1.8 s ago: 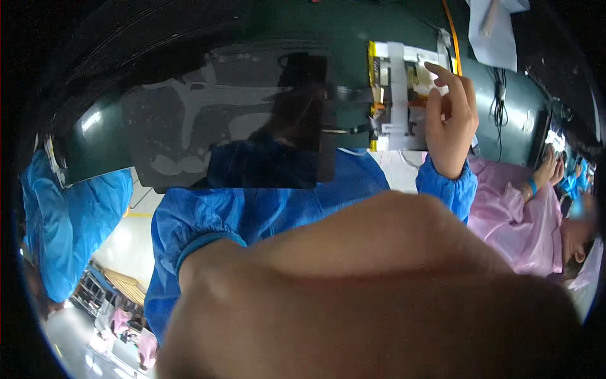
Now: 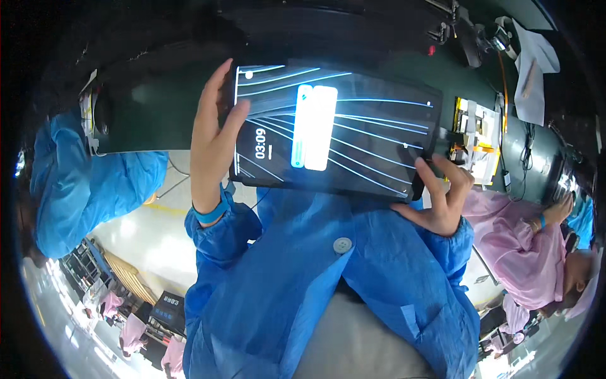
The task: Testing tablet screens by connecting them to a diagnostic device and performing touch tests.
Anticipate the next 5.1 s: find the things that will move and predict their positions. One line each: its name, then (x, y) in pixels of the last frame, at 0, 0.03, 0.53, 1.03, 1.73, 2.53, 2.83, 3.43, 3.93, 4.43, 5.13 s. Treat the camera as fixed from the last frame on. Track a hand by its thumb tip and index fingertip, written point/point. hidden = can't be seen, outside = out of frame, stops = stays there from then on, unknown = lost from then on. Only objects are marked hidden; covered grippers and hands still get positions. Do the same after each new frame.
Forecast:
clear protective film: hidden hidden hidden hidden hidden hidden (344, 140) (308, 193) hidden hidden (357, 189)
left hand: (239, 99)/(231, 65) (243, 100)/(233, 66) (232, 143)/(225, 118) (260, 177)/(231, 125) (249, 66)/(247, 61) (170, 107)/(217, 75) (184, 108)/(217, 74) (199, 99)/(213, 74) (242, 109)/(239, 97) (126, 316)/(157, 301) (255, 224)/(294, 192)
right hand: (402, 207)/(421, 166) (400, 204)/(417, 165) (403, 206)/(421, 174) (403, 190)/(418, 168) (429, 173)/(441, 149) (407, 172)/(410, 168) (406, 186)/(412, 182) (350, 257)/(345, 248) (420, 187)/(454, 159) (424, 185)/(415, 185) (410, 193)/(410, 190)

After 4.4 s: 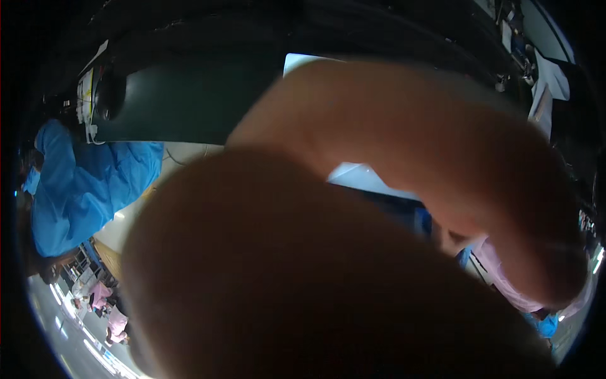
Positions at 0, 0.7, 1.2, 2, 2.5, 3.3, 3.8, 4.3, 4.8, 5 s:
black tablet screen: (360, 174) (360, 174) (360, 174) (371, 134) stops
clear protective film: hidden (386, 199) (407, 175) (434, 163) (416, 176) (339, 180) (247, 137) (370, 132) (385, 130) (387, 132)
white USB cable: hidden hidden hidden hidden hidden hidden hidden (457, 208) (480, 193) (477, 168)
left hand: outside/(312, 376) (355, 250)/(395, 217) (252, 126)/(246, 74) (297, 129)/(272, 77) (358, 229)/(362, 160) (336, 186)/(340, 113) (186, 113)/(200, 88) (349, 146)/(358, 125) (431, 135)/(459, 105) (439, 127)/(461, 90)
right hand: (447, 198)/(442, 198) (437, 205)/(439, 203) (466, 184)/(465, 177) (489, 172)/(491, 177) (428, 172)/(443, 168) (379, 240)/(380, 185) (432, 232)/(425, 230) (484, 221)/(478, 212) (474, 203)/(465, 187) (470, 177)/(467, 158)

